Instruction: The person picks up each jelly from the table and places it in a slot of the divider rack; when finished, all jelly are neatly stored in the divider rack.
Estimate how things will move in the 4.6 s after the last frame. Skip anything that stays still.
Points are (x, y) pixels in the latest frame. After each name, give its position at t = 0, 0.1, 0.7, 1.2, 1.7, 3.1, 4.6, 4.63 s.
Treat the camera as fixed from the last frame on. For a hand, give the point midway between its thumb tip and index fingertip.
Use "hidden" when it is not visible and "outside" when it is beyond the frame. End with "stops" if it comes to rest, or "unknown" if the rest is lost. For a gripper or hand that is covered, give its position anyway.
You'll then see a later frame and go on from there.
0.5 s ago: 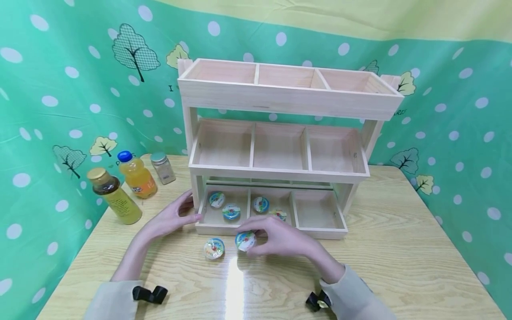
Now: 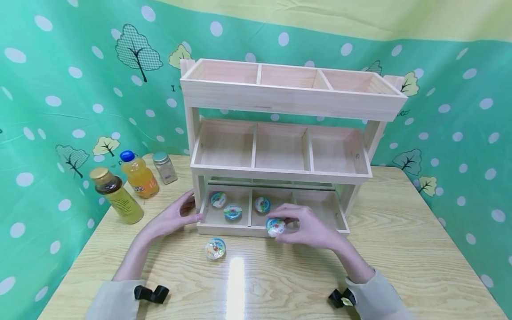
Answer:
small jelly cup with blue lid: (275, 228) (281, 226) (304, 211) (309, 211) (309, 213) stops
right hand: (268, 230) (273, 228) (297, 214) (303, 212) (304, 214) (302, 210) (212, 231) (211, 233)

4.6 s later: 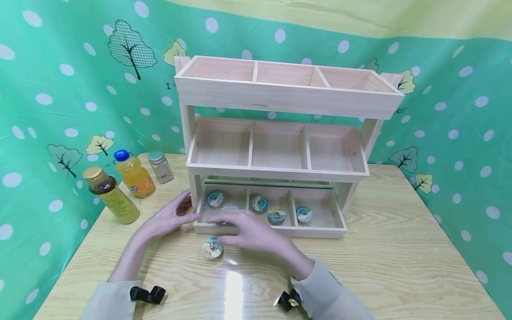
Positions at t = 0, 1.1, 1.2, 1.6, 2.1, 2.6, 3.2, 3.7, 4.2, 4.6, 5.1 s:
small jelly cup with blue lid: (212, 249) (212, 249) (213, 249) (212, 250) (213, 251) (231, 242) (271, 218) (299, 205) (313, 197) (318, 198) (317, 201)
right hand: (208, 233) (202, 252) (203, 254) (204, 254) (205, 253) (225, 244) (265, 221) (294, 207) (308, 199) (314, 198) (312, 202)

